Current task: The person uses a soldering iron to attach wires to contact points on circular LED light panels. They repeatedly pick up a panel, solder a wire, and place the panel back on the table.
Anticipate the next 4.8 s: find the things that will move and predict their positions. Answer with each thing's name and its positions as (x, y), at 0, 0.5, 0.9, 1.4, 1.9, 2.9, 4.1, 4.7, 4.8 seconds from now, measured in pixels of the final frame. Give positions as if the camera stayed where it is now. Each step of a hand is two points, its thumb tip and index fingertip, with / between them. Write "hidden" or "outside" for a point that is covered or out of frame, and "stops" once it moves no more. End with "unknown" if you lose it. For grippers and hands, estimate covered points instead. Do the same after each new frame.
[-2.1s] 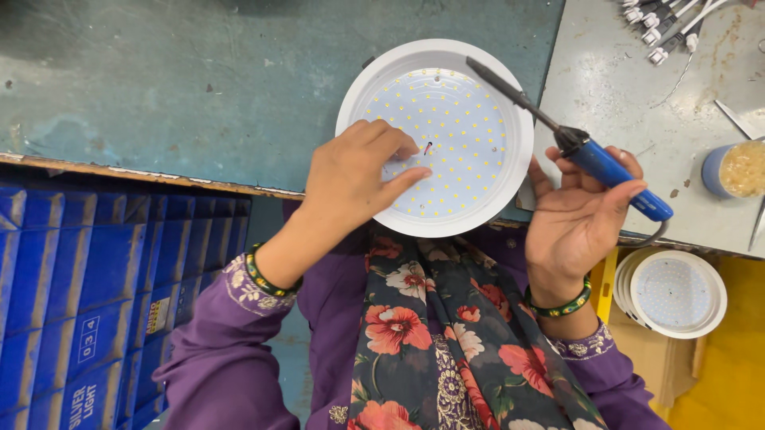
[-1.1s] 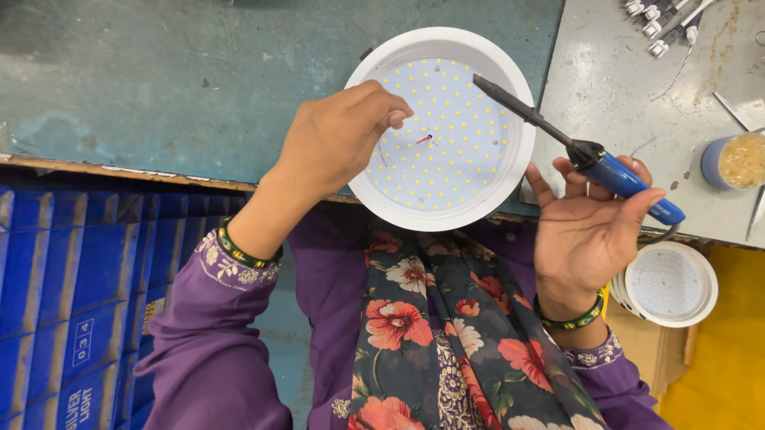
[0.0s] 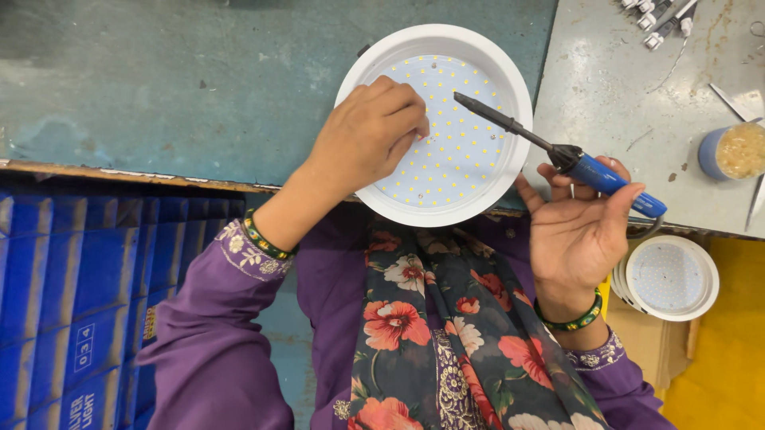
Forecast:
blue-handled soldering iron: (568, 159) (578, 159) (629, 118) (681, 174) (656, 198) (570, 210) (554, 210) (544, 210) (543, 211)
left hand: (413, 134)/(417, 129) (433, 137)/(428, 123) (445, 148)/(446, 135) (439, 145)/(438, 135) (449, 145)/(445, 136) (438, 161)/(439, 153) (432, 156)/(434, 152) (442, 158)/(437, 154) (442, 156)/(436, 153)
right hand: (643, 191)/(602, 170) (650, 179)/(604, 167) (699, 157)/(646, 148) (751, 237)/(702, 204) (745, 250)/(684, 210) (648, 264)/(641, 223) (613, 272)/(619, 228) (596, 264)/(603, 224) (594, 264)/(602, 225)

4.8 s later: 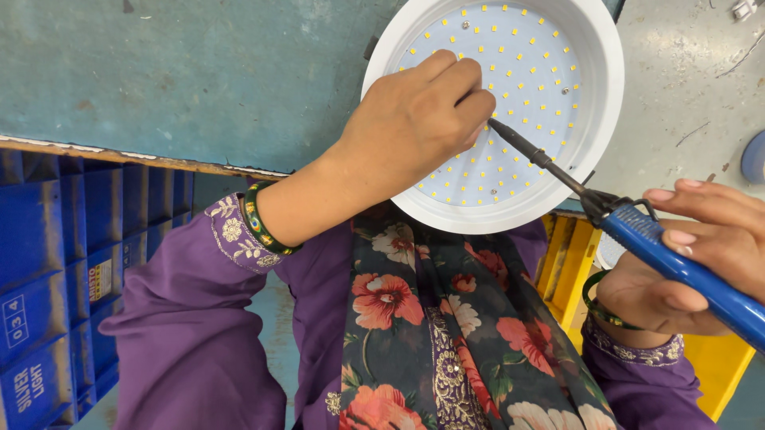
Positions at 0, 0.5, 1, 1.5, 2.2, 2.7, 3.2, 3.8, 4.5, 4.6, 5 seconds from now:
round white LED light panel: (491, 103) (491, 103) (491, 103) (491, 103) (491, 103) (483, 96) (483, 59) (488, 39) (486, 41) (486, 41) (501, 68)
blue-handled soldering iron: (607, 210) (604, 211) (609, 211) (599, 209) (641, 211) (682, 214) (679, 190) (722, 202) (736, 209) (741, 209) (750, 186)
left hand: (474, 117)/(468, 112) (468, 115)/(472, 109) (466, 115)/(470, 109) (467, 115)/(468, 110) (466, 115)/(466, 109) (500, 32)/outside (382, 129)/(379, 103) (479, 58)/(475, 12) unknown
right hand: (683, 301)/(679, 236) (676, 305)/(675, 242) (690, 298)/(683, 237) (661, 292)/(674, 235) (742, 309)/(728, 245) outside outside outside outside outside outside/(741, 224)

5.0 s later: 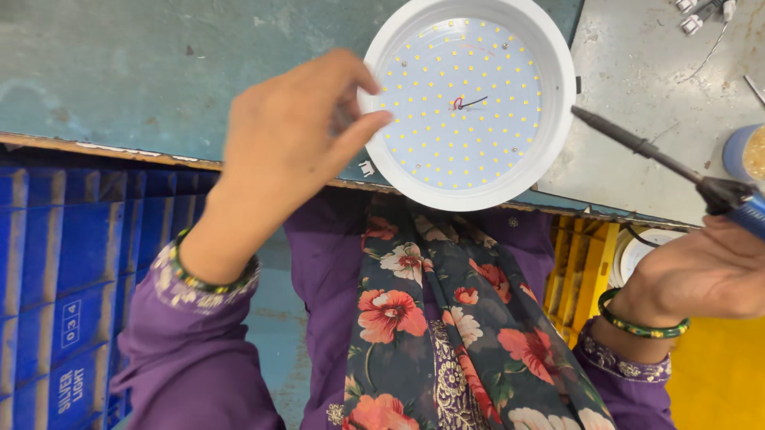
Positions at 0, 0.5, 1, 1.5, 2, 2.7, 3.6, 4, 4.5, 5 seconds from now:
blue-handled soldering iron: (720, 195) (728, 213) (719, 209) (707, 204) (684, 208) outside (759, 199) outside (737, 189) (640, 196)
left hand: (397, 124)/(375, 99) (465, 108)/(466, 92) (462, 114)/(468, 103) (449, 116)/(448, 108) (451, 123)/(444, 111) (439, 104)/(437, 96) (437, 106)/(436, 96) (439, 105)/(437, 95) (446, 113)/(440, 101) (452, 123)/(444, 118)
right hand: outside/(720, 231) outside/(719, 260) outside/(722, 263) outside/(722, 242) outside/(744, 237) outside outside outside outside/(745, 224) (761, 272)/(708, 221)

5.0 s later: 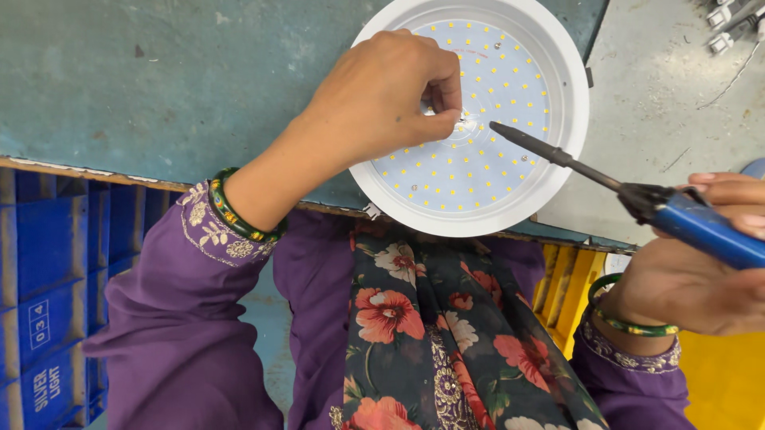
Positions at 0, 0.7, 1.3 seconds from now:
blue-handled soldering iron: (646, 201) (602, 195) (598, 193)
right hand: outside/(715, 230) (703, 275)/(694, 212) (696, 273)/(688, 210)

